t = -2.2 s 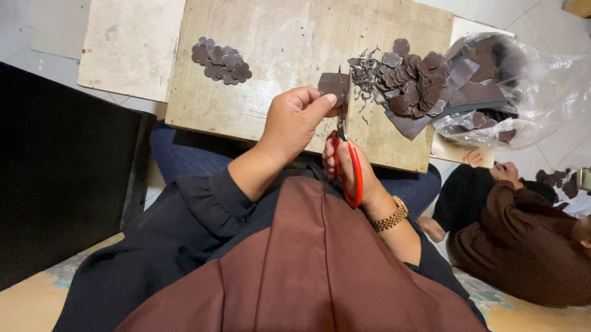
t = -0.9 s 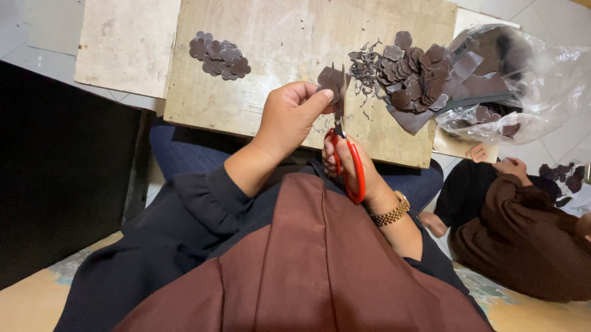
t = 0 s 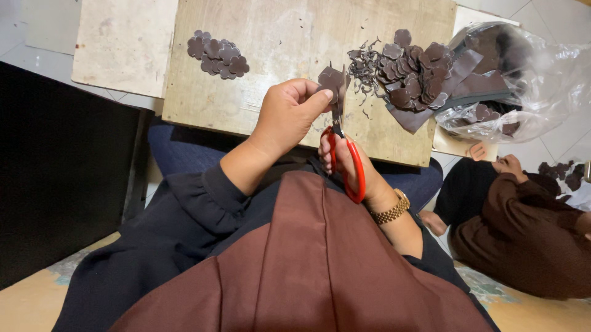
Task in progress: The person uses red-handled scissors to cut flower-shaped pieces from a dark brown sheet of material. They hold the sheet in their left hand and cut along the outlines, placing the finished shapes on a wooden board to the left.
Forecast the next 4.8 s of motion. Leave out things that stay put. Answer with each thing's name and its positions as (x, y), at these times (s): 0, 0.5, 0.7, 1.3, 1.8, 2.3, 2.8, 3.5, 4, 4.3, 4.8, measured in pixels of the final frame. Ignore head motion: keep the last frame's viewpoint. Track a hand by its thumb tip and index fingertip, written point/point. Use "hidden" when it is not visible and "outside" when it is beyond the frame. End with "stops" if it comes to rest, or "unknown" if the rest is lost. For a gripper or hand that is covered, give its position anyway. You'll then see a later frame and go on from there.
small dark brown piece of sheet: (332, 84) (328, 82) (329, 87) (328, 87) (330, 87) (329, 87) (332, 89) (329, 95) (327, 90) (327, 94) (332, 100)
left hand: (327, 94)/(328, 100) (325, 91)/(322, 88) (327, 97)/(319, 96) (327, 97)/(322, 96) (327, 96)/(324, 96) (326, 96)/(323, 97) (330, 99)/(324, 101) (328, 100)/(325, 101) (324, 94)/(324, 95) (327, 100)/(325, 100) (331, 105)/(328, 107)
right hand: (340, 137)/(327, 152) (337, 136)/(324, 148) (339, 139)/(321, 148) (341, 142)/(319, 142) (342, 143)/(321, 146) (342, 141)/(326, 151) (342, 142)/(325, 148) (345, 143)/(322, 149) (343, 145)/(318, 150) (343, 143)/(321, 150) (345, 141)/(326, 151)

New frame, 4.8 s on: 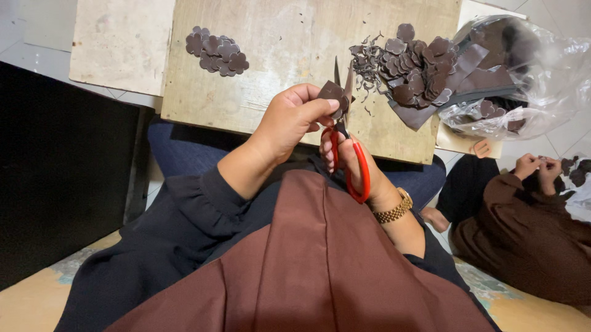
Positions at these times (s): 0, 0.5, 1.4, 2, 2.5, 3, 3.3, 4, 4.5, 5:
small dark brown piece of sheet: (333, 98) (334, 97) (328, 92) (320, 88) (315, 84) (320, 90) (320, 90) (317, 86) (322, 81) (324, 87)
left hand: (333, 103)/(330, 104) (335, 102)/(330, 106) (326, 94)/(321, 98) (322, 89)/(318, 87) (321, 87)/(316, 83) (327, 97)/(321, 93) (327, 95)/(321, 93) (323, 93)/(320, 84) (328, 91)/(330, 93) (327, 98)/(328, 104)

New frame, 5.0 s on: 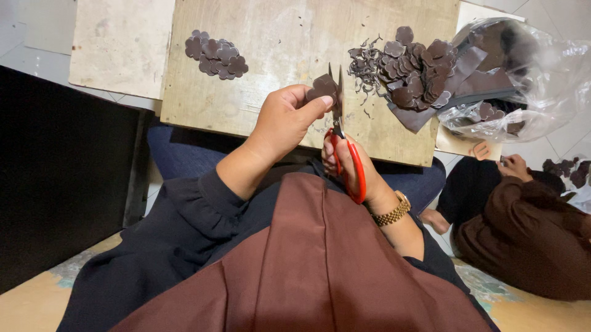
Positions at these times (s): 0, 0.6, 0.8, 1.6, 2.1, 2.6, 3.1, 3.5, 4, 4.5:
right hand: (341, 139)/(330, 153) (339, 142)/(331, 158) (337, 143)/(330, 158) (339, 139)/(331, 156) (339, 143)/(329, 157) (340, 142)/(328, 155) (350, 149)/(324, 156) (343, 150)/(321, 157) stops

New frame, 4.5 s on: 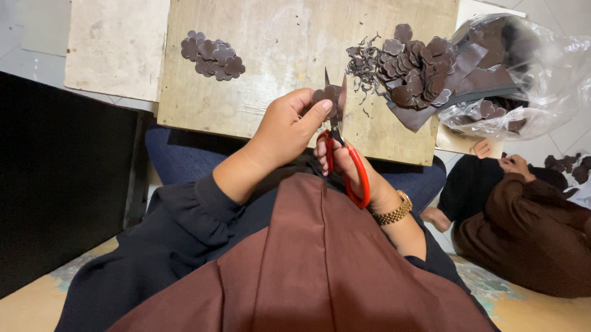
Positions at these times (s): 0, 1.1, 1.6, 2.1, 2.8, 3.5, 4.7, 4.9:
left hand: (327, 105)/(330, 112) (326, 107)/(323, 104) (325, 104)/(323, 98) (325, 107)/(322, 102) (329, 109)/(325, 106) stops

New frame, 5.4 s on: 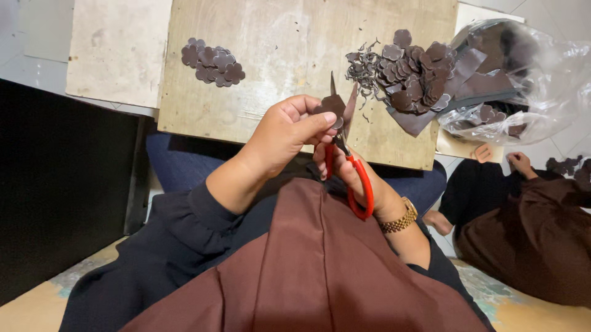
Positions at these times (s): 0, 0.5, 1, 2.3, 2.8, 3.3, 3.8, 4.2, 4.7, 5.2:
left hand: (329, 116)/(329, 113) (330, 114)/(332, 115) (328, 114)/(329, 120) (329, 119)/(329, 119) (330, 117)/(331, 120) (327, 121)/(328, 126) (332, 116)/(329, 119) (329, 116)/(331, 114) (322, 107)/(326, 109) (321, 105)/(324, 107)
right hand: (344, 165)/(317, 158) (349, 164)/(319, 159) (349, 162)/(317, 160) (346, 157)/(321, 150) (348, 160)/(319, 161) (345, 159)/(322, 163) (345, 150)/(329, 160) stops

